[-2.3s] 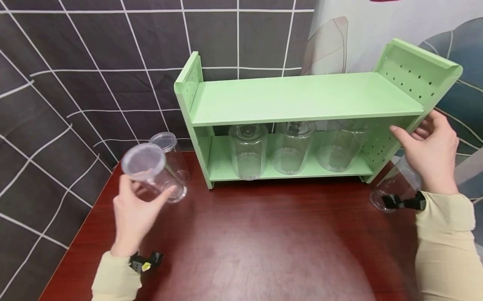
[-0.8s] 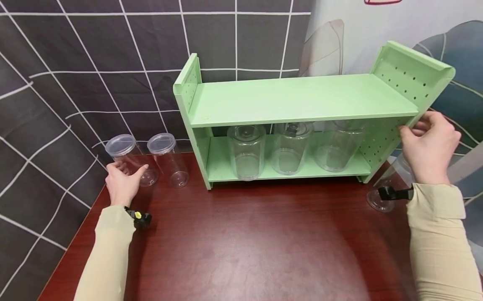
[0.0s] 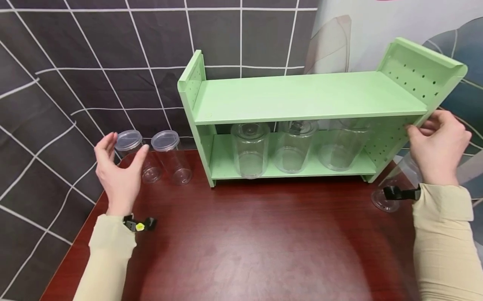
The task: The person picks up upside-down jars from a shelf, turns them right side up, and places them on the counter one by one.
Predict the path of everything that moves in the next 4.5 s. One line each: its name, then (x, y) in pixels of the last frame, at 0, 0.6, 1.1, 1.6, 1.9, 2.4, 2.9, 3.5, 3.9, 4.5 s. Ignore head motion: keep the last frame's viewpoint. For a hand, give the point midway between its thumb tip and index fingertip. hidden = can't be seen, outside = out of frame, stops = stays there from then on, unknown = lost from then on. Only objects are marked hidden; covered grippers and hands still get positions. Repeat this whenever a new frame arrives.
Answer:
wide clear plastic jar with lid: (251, 150) (251, 150) (251, 150) (251, 150) (249, 150) (248, 151) (243, 160) (250, 174) (260, 184) (266, 190)
left hand: (129, 140) (185, 154) (229, 166) (245, 163) (248, 149) (248, 148) (242, 160) (249, 175) (259, 188) (262, 194)
right hand: (425, 117) (425, 118) (426, 117) (425, 118) (424, 117) (424, 117) (431, 114) (355, 146) (289, 196) (277, 204)

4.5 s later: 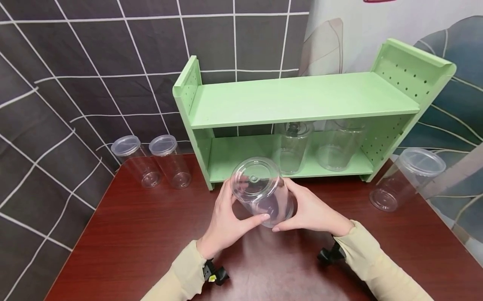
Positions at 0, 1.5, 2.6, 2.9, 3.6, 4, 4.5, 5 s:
wide clear plastic jar with lid: (263, 191) (278, 175) (326, 187) (346, 188) (359, 192) stops
left hand: (259, 195) (204, 143) (199, 138) stops
right hand: (274, 205) (300, 186) (341, 176) (358, 178) (375, 178) (384, 170) (373, 161) (341, 164)

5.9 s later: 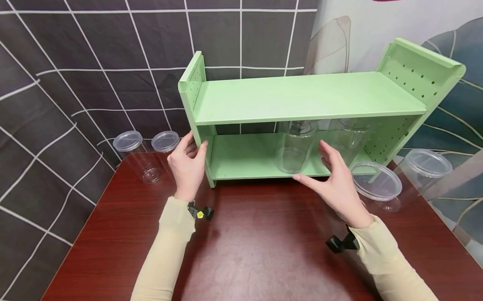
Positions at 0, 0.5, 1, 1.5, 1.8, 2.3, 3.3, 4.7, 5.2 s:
wide clear plastic jar with lid: (295, 147) (295, 147) (295, 148) (297, 150) (297, 155) (292, 163) (257, 182) (215, 180) (186, 184)
left hand: (203, 135) (203, 135) (203, 135) (203, 135) (203, 135) (202, 155) (254, 197) (192, 183) (176, 181)
right hand: (312, 158) (308, 139) (306, 138) (308, 143) (309, 148) (304, 157) (273, 180) (363, 145) (448, 111)

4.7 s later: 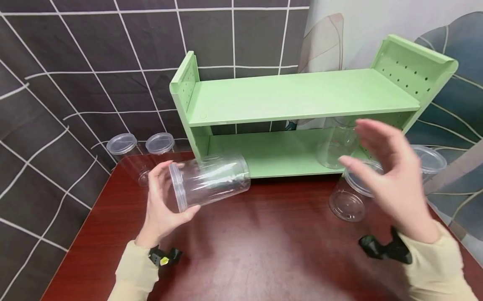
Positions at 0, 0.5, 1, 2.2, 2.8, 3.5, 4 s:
wide clear plastic jar with lid: (210, 181) (180, 186) (138, 186) (126, 188) stops
left hand: (187, 185) (170, 183) (130, 178) (109, 178) (104, 165) (231, 173) (295, 181)
right hand: (357, 143) (441, 108) (413, 110) (421, 110) (419, 113) stops

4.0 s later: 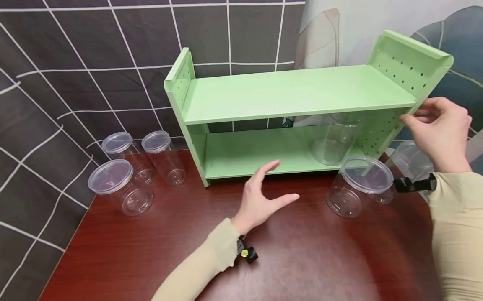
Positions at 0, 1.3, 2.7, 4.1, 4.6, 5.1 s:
wide clear plastic jar with lid: (337, 140) (336, 139) (313, 145) (252, 172) (242, 178) (244, 185)
left hand: (291, 179) (331, 139) (310, 152) (252, 183) (243, 190) (248, 197)
right hand: (414, 109) (413, 109) (414, 110) (418, 106) (387, 118) (291, 181)

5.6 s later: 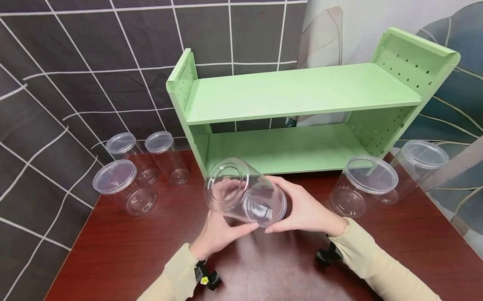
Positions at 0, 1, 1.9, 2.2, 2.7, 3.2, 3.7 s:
wide clear plastic jar with lid: (245, 193) (259, 188) (266, 185) (280, 188) (294, 191) stops
left hand: (249, 204) (193, 139) (193, 130) stops
right hand: (267, 205) (281, 203) (296, 185) (300, 181) stops

